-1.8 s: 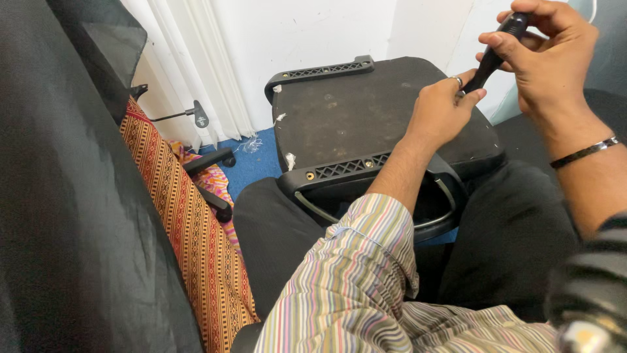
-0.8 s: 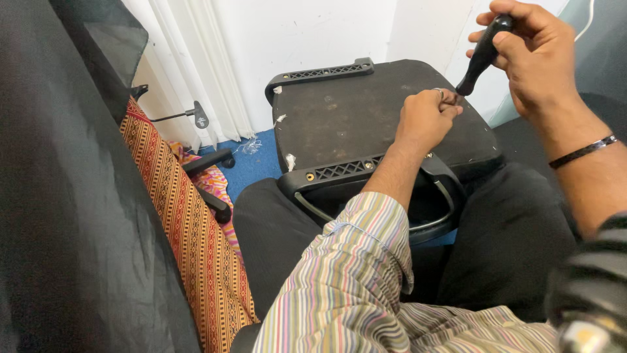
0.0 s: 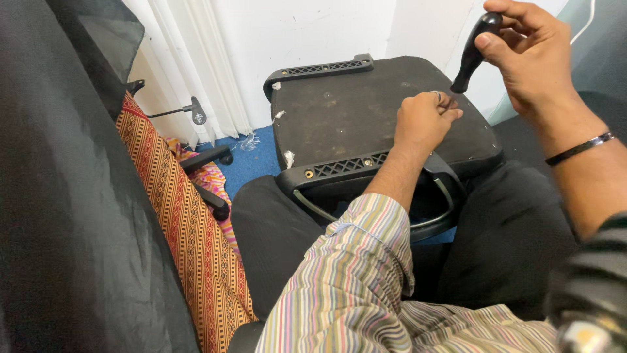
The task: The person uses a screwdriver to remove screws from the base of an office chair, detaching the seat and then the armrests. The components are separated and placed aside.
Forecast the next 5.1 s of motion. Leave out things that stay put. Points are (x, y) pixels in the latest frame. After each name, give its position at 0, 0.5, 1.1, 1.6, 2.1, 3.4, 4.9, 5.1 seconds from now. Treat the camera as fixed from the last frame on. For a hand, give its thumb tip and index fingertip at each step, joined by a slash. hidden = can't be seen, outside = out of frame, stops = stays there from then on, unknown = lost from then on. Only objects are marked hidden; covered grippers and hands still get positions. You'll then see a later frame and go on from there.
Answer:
black-handled screwdriver: (457, 92) (457, 95) (458, 94) (459, 94) (455, 87) (462, 85) (339, 156) (338, 157)
left hand: (460, 112)/(450, 108) (454, 116)/(457, 111) (457, 117)/(454, 112) (460, 120)/(448, 113) (480, 82)/(462, 75) (488, 87)/(460, 78) (334, 138)/(341, 140) (333, 138)/(341, 141)
right hand: (484, 39)/(486, 10) (487, 37)/(488, 12) (492, 35)/(488, 12) (489, 36)/(489, 12) (484, 26)/(485, 13) (484, 40)/(494, 10) (424, 156)/(417, 149) (426, 156)/(436, 150)

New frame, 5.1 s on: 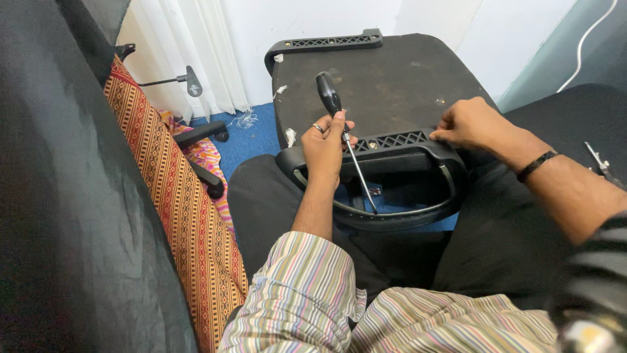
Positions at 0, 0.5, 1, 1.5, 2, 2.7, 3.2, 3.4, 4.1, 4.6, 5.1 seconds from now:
black-handled screwdriver: (345, 133) (344, 136) (343, 137) (346, 135) (349, 137) (384, 137) (390, 138) (388, 136) (443, 119) (550, 145) (520, 148)
silver screw: hidden hidden hidden hidden (439, 139) (435, 139) (433, 139) (432, 139) (521, 150) (575, 157) hidden
left hand: (341, 113)/(349, 117) (340, 116)/(348, 117) (339, 117)/(347, 117) (344, 119)/(350, 119) (347, 118)/(353, 121) (392, 117)/(388, 130) (396, 120)/(395, 134) (395, 117)/(393, 129) (453, 104)/(446, 115) (573, 125)/(556, 142) (540, 139)/(532, 138)
right hand: (435, 138)/(445, 132) (437, 138)/(449, 134) (438, 138)/(445, 133) (436, 140)/(446, 136) (441, 144)/(433, 139) (434, 140)/(436, 133) (432, 139)/(442, 134) (439, 139)/(433, 134) (505, 121)/(514, 121) (576, 163)/(582, 164) (576, 151)/(588, 152)

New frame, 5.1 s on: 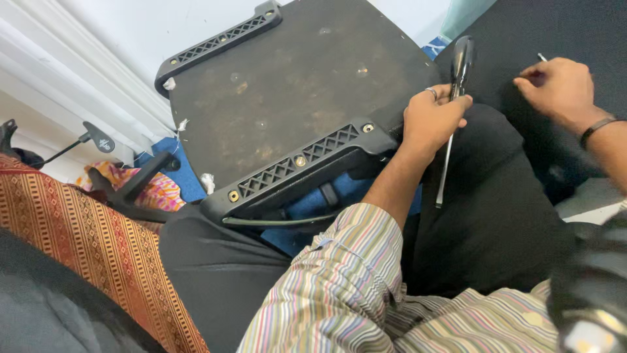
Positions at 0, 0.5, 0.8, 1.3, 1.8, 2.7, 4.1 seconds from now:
black-handled screwdriver: (454, 108) (356, 111) (331, 98) (387, 51) (382, 119) (382, 141) (393, 159)
black loop armrest with grey trim: (308, 182) (308, 182) (312, 200) (307, 203) (319, 202) (318, 209) (324, 215)
silver screw: (300, 161) (300, 161) (300, 161) (300, 161) (300, 161) (300, 161) (319, 198)
left hand: (468, 94)/(463, 93) (357, 128)/(341, 99) (313, 187)/(293, 154) (310, 186)/(291, 156) (319, 196)/(301, 165) (318, 199)/(300, 170) (328, 192)/(319, 189)
right hand: (518, 81)/(531, 78) (361, 39)/(350, 27) (331, 13)/(321, 18) outside (315, 138)/(317, 153) (324, 174)/(313, 164) (331, 168)/(327, 161)

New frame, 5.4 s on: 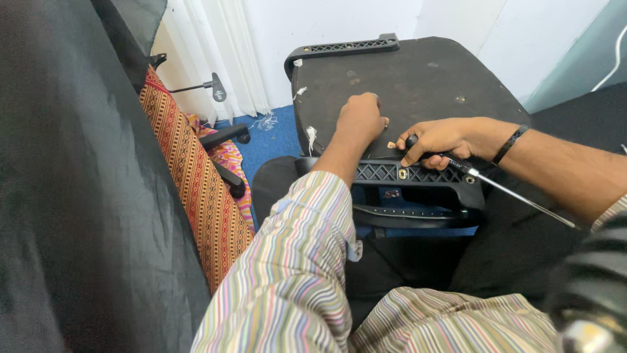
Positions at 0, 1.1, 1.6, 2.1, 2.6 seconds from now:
black-handled screwdriver: (471, 172) (546, 65) (499, 120) (543, 110) outside
black loop armrest with grey trim: (400, 190) (421, 73) (416, 111) (408, 94) (408, 94)
silver screw: hidden (319, 80) (392, 66) (484, 48) outside
left hand: (385, 124)/(375, 110) (317, 76)/(323, 85) (341, 57)/(352, 61) (484, 49)/(473, 48) (613, 62)/(602, 43)
right hand: (404, 164)/(405, 152) outside/(484, 8) (471, 77)/(474, 89) (512, 47)/(505, 51) outside

